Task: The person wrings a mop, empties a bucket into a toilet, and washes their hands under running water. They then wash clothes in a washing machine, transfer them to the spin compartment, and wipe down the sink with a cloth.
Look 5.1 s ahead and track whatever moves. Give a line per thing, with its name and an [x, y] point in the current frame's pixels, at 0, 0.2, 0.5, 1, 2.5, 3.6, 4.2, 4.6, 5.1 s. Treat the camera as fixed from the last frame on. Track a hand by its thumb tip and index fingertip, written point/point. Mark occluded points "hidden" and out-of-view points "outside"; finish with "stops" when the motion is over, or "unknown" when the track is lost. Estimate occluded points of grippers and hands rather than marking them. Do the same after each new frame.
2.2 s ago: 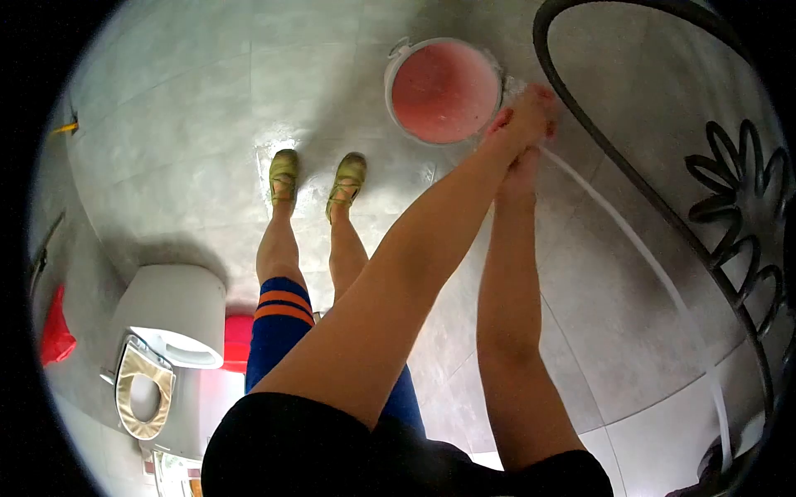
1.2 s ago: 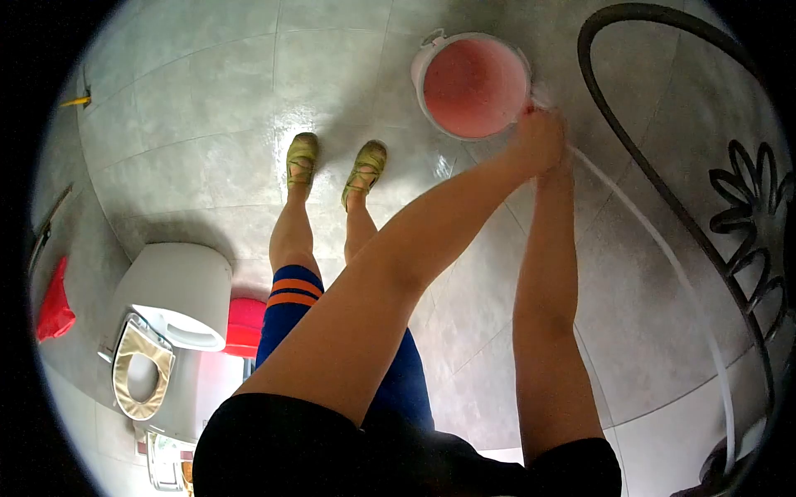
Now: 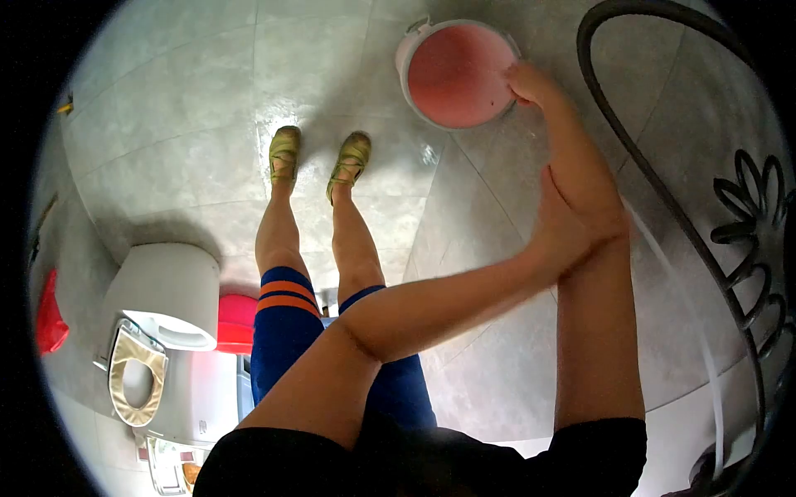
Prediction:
left hand: [614, 202]/[582, 178] [559, 121]/[577, 134] [543, 76]/[534, 77] [565, 60]/[552, 58] outside [271, 370]/[265, 352] [355, 400]/[355, 393] [337, 434]/[336, 428] [314, 434]/[317, 432]
right hand: [500, 70]/[501, 81] [529, 48]/[522, 51] [531, 83]/[530, 82] [560, 135]/[533, 121] [607, 179]/[584, 158] [237, 462]/[210, 342] [249, 443]/[236, 421] [228, 428]/[220, 418] [256, 451]/[251, 449]

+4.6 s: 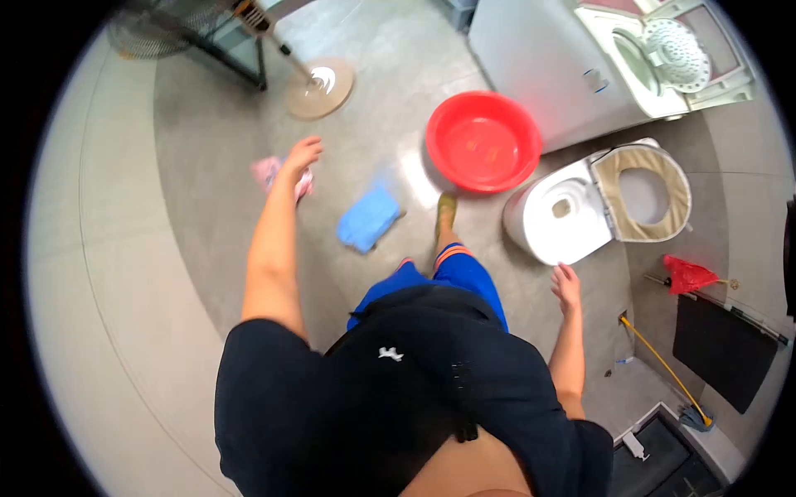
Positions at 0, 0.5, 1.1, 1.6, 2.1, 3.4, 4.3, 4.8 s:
dark gray towel: hidden outside outside outside outside [591, 257] [635, 265] [621, 270]
toilet seat with beige cover: [643, 194] [643, 194] [643, 194] [643, 194] [643, 194] [649, 199] [578, 218] [578, 218]
white toilet lid: [647, 194] [647, 194] [647, 194] [647, 194] [647, 194] [663, 198] [644, 214] [644, 214]
left hand: [319, 147]/[322, 138] [354, 77]/[343, 66] outside outside [499, 8]/[496, 17] [689, 188]/[692, 176] [654, 210]/[665, 213] [653, 213]/[664, 218]
right hand: [556, 268]/[559, 263] [513, 36]/[518, 29] [491, 55]/[496, 63] [473, 124]/[474, 133] [513, 42]/[515, 44] [531, 288]/[531, 298] [586, 288]/[582, 289] [575, 299]/[573, 296]

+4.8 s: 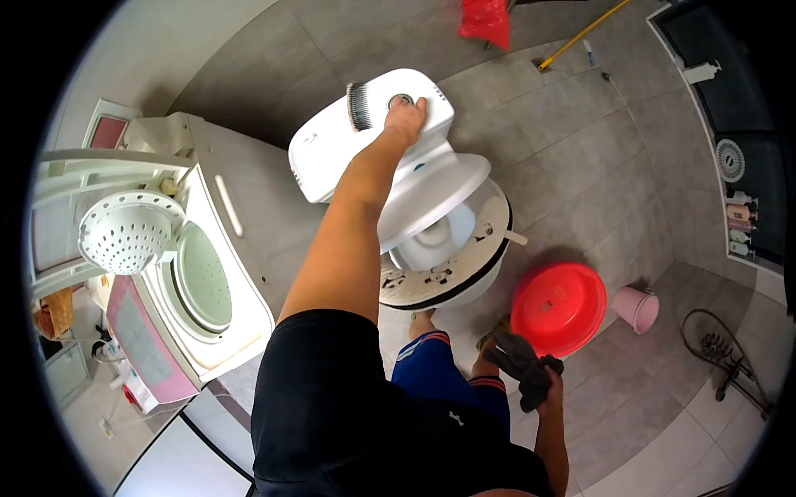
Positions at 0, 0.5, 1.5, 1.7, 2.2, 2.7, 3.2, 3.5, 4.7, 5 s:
dark gray towel: [527, 368] [540, 352] [616, 384] [610, 388] [632, 361] [693, 310] [695, 298] [705, 262] [744, 241] [762, 326]
scrub brush with dark bristles: [357, 106] [360, 104] [484, 148] [585, 173] [680, 196] [724, 177] [719, 126] [711, 103] [711, 115] [711, 115]
left hand: [412, 136]/[414, 108] [413, 131]/[409, 100] [500, 167]/[495, 165] [587, 203]/[583, 201] [675, 206]/[674, 206] [720, 178]/[715, 179] [710, 125]/[710, 125] [704, 98]/[704, 97] [748, 254]/[741, 249] [763, 310]/[757, 323]
right hand: [549, 366]/[545, 360] [561, 359]/[559, 348] [624, 385]/[621, 381] [624, 384]/[619, 380] [642, 364]/[638, 360] [697, 315]/[696, 313] [699, 305]/[697, 295] [713, 276]/[709, 272] [748, 255]/[747, 259] [774, 327]/[762, 360]

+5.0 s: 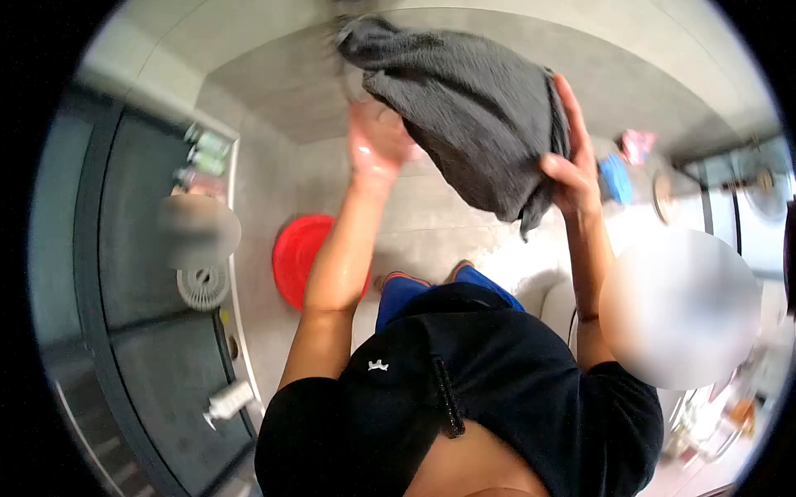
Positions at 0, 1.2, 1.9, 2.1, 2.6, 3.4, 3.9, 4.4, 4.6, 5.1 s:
dark gray towel: [466, 118] [672, 218] [727, 221] [723, 215] [755, 285] [754, 302] [742, 295] [748, 307] [738, 325] [736, 326]
left hand: [356, 101]/[384, 84] [699, 220]/[701, 226] [708, 204]/[707, 202] [742, 212]/[743, 209] [772, 266]/[773, 267] [768, 298]/[767, 301] [756, 301]/[759, 307] [762, 311]/[758, 314] [751, 321]/[747, 323] [738, 355]/[738, 362]
right hand: [545, 160]/[554, 83] [707, 177]/[709, 178] [746, 203]/[750, 199] [749, 205]/[753, 205] [773, 267]/[774, 270] [782, 295]/[781, 294] [778, 285]/[778, 287] [760, 326]/[761, 328] [752, 337]/[752, 342] [744, 352]/[744, 358]

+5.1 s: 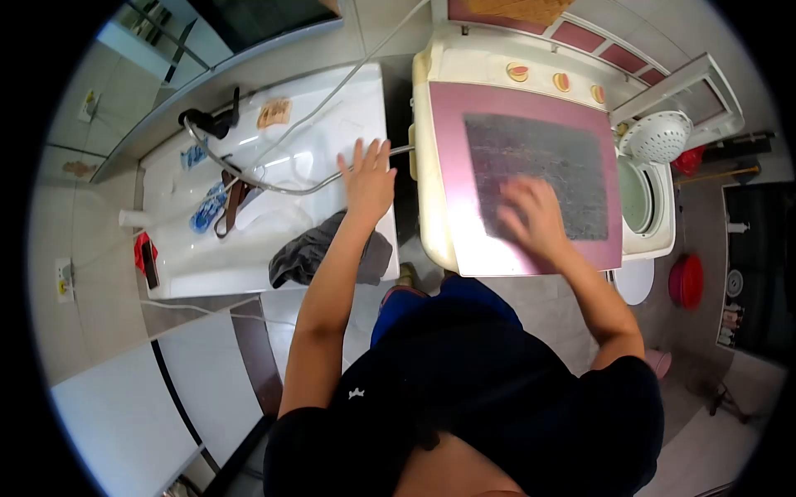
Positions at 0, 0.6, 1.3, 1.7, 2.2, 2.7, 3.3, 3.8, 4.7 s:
pink washing machine lid: [529, 174] [565, 162] [571, 91] [533, 71] stops
black spray head with metal hose: [323, 184] [338, 190] [447, 180] [449, 178] [463, 210] [468, 222] [467, 220] [471, 221] [412, 212]
left hand: [390, 173]/[384, 146] [397, 158]/[397, 154] [379, 187]/[377, 185] [376, 196]/[372, 191] [374, 206]/[374, 201] [349, 193]/[348, 182] [238, 114]/[246, 99] [221, 116]/[231, 94] [355, 256]/[349, 234]
right hand: [507, 209]/[511, 188] [642, 193]/[657, 192] [626, 19]/[657, 6] [455, 197]/[448, 162] [471, 226]/[474, 199] [468, 236]/[479, 211] [470, 235]/[480, 210] [474, 235]/[487, 211] [415, 228]/[422, 198]

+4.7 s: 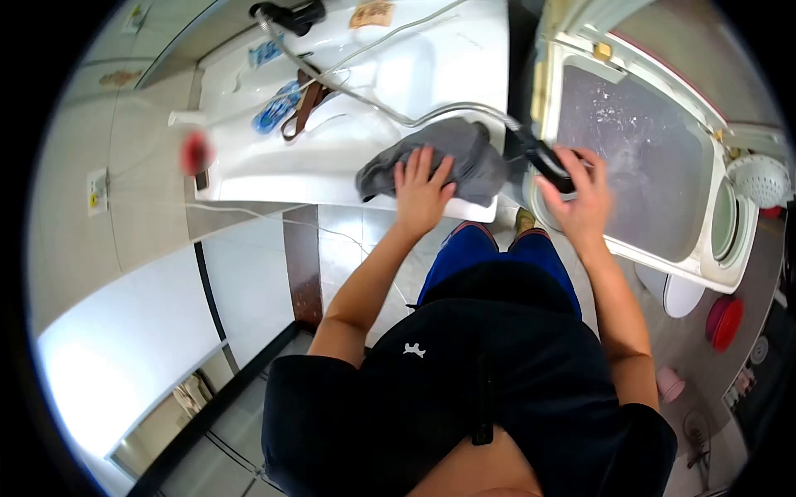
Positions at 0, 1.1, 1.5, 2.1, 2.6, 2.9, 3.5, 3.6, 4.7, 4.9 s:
pink washing machine lid: [684, 50] [684, 50] [713, 68] [742, 92] [685, 174] [677, 174] [685, 175] [693, 180] [729, 86] [729, 86]
black spray head with metal hose: [545, 162] [480, 194] stops
left hand: [452, 187]/[451, 161] [506, 109]/[516, 78] unknown
right hand: [541, 180]/[560, 149] [618, 203]/[626, 171] unknown

